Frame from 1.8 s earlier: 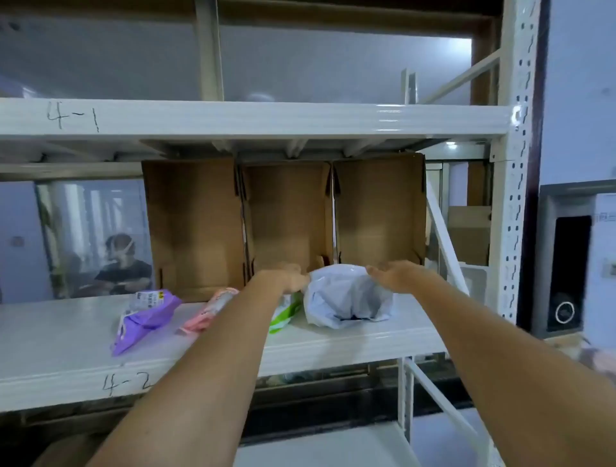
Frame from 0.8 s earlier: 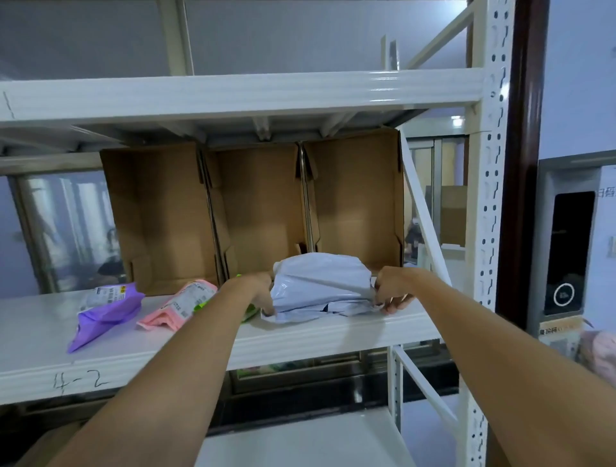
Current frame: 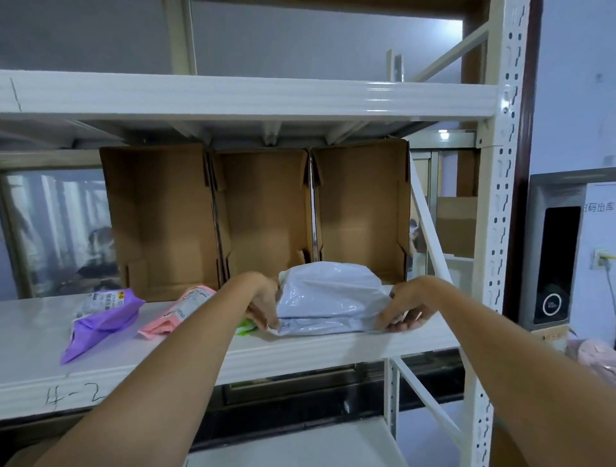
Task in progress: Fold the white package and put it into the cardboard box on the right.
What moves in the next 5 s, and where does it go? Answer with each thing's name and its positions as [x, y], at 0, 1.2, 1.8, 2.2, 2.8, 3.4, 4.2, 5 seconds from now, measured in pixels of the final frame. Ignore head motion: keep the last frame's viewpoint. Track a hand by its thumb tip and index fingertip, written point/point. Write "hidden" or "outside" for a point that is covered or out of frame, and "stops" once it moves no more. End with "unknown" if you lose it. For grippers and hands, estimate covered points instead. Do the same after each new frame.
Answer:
white plastic mailer package: [329, 299] [328, 316] [329, 309] [333, 312] [343, 296] [346, 303] stops
left hand: [276, 332]/[266, 318] [325, 285]/[324, 280] [314, 265]/[309, 280] [297, 273]/[300, 286] [293, 278]/[288, 287] [298, 262]/[298, 274] [321, 272]/[336, 278] [322, 277]/[334, 282]
right hand: [375, 328]/[391, 325] [326, 278]/[329, 269] [350, 252]/[353, 267] [359, 282]/[361, 280] [392, 250]/[404, 250] [371, 257]/[368, 268] [354, 275]/[353, 279] [359, 281]/[372, 283]

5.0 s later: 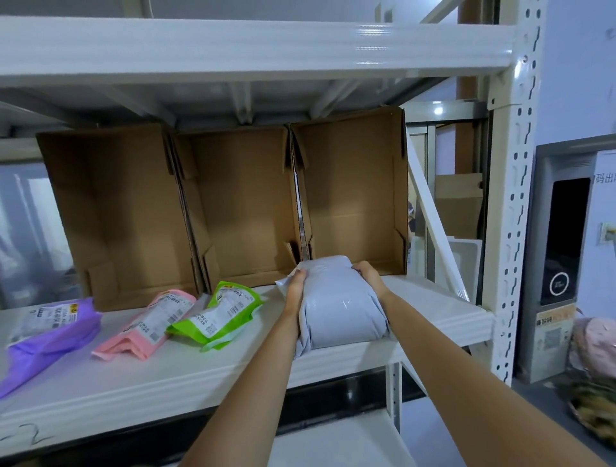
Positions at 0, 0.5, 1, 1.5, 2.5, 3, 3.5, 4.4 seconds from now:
white plastic mailer package: [337, 303] [334, 304] [333, 303] [333, 305] [326, 316] [325, 316] [324, 316] [355, 306]
left hand: [310, 273]/[324, 279] [296, 265]/[307, 277] [314, 259]/[339, 276] [304, 273]/[307, 270] [297, 284]/[313, 296] [298, 276]/[306, 304] [294, 288]/[297, 302] [352, 283]/[365, 277]
right hand: [354, 275]/[368, 278] [354, 263]/[348, 278] [342, 262]/[340, 270] [348, 272]/[340, 259] [347, 278]/[332, 291] [341, 284]/[337, 302] [318, 264]/[331, 280] [442, 277]/[441, 278]

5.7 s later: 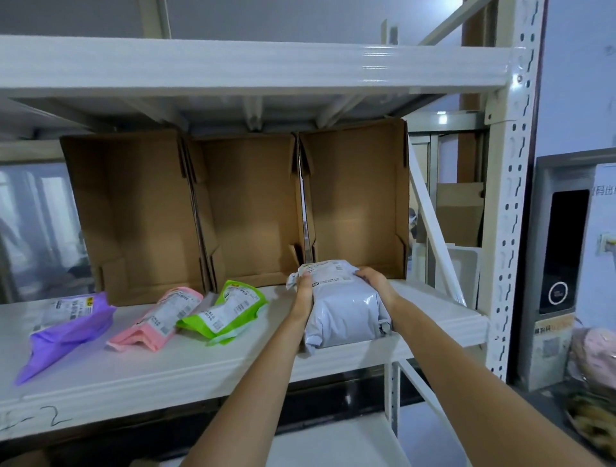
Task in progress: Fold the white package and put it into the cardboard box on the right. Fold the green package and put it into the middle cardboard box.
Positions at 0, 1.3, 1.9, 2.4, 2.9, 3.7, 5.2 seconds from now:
white plastic mailer package: [342, 303] [336, 306] [334, 305] [334, 303] [361, 287] [361, 295] [361, 295]
left hand: [314, 275]/[322, 279] [310, 275]/[319, 276] [293, 253]/[304, 262] [310, 281]/[309, 272] [344, 264]/[334, 256] [281, 243]/[273, 238] [189, 323]/[207, 309]
right hand: [354, 276]/[350, 281] [334, 275]/[331, 281] [352, 251]/[355, 255] [331, 280]/[347, 268] [360, 264]/[366, 255] [333, 229]/[348, 226] [240, 328]/[256, 317]

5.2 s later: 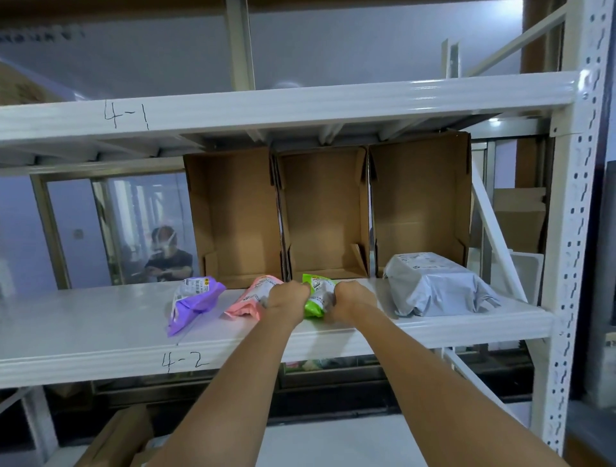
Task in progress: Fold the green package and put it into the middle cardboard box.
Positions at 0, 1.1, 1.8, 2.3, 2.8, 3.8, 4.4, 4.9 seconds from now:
green plastic mailer package: [317, 296] [310, 307] [327, 303] [334, 309] [322, 304] [321, 309] stops
left hand: [287, 301]/[298, 291] [263, 306]/[282, 303] [298, 320]/[303, 297] [332, 292]/[328, 296] [323, 308]/[324, 294] [317, 301]/[315, 294] stops
right hand: [326, 308]/[336, 300] [329, 297]/[329, 302] [351, 276]/[348, 276] [345, 280]/[344, 292] [313, 282]/[315, 288] [325, 296]/[326, 295] stops

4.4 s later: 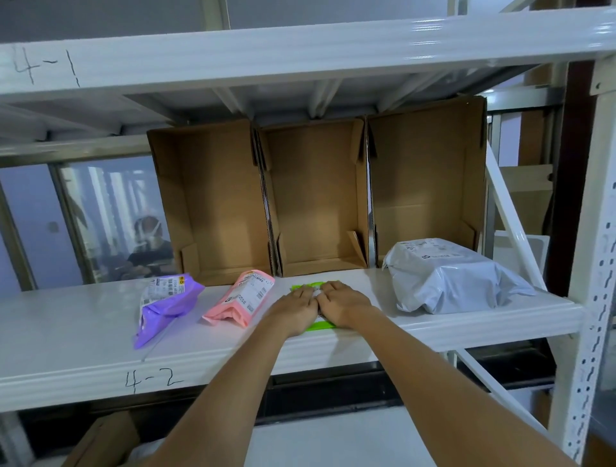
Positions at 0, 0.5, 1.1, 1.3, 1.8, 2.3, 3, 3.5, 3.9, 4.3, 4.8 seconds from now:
green plastic mailer package: [316, 306] [317, 308] [327, 311] [325, 311] [320, 309] [322, 303] [329, 309] [314, 306] [319, 309] stops
left hand: [311, 297]/[308, 285] [312, 299]/[310, 287] [317, 303]/[303, 287] [320, 308]/[302, 291] [321, 312]/[299, 295] [304, 291]/[295, 291] [328, 282]/[339, 283] [294, 286]/[296, 292] [311, 293]/[305, 276] [315, 296]/[309, 282] [315, 299]/[311, 288]
right hand: [321, 295]/[322, 288] [319, 296]/[321, 292] [309, 284]/[308, 287] [312, 288]/[309, 287] [320, 288]/[322, 291] [319, 284]/[327, 288] [358, 276]/[359, 280] [322, 276]/[328, 277] [317, 287]/[317, 278] [318, 290]/[318, 282] [319, 288]/[321, 291]

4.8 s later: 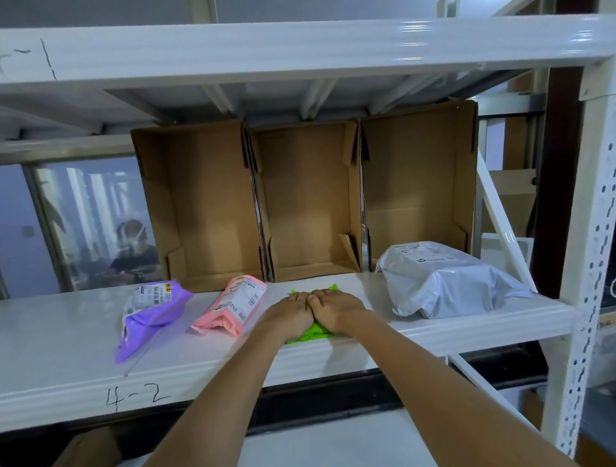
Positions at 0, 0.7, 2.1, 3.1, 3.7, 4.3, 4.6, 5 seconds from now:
left hand: [310, 305]/[304, 293] [307, 301]/[301, 289] [298, 309]/[289, 297] [318, 307]/[327, 306] [308, 316]/[301, 289] [303, 313]/[305, 302] [308, 309]/[307, 295] [299, 303]/[297, 291]
right hand: [313, 294]/[315, 296] [314, 295]/[321, 289] [310, 319]/[328, 287] [337, 302]/[354, 305] [309, 298]/[314, 288] [310, 300]/[314, 300] [312, 296]/[313, 293] [326, 298]/[329, 297]

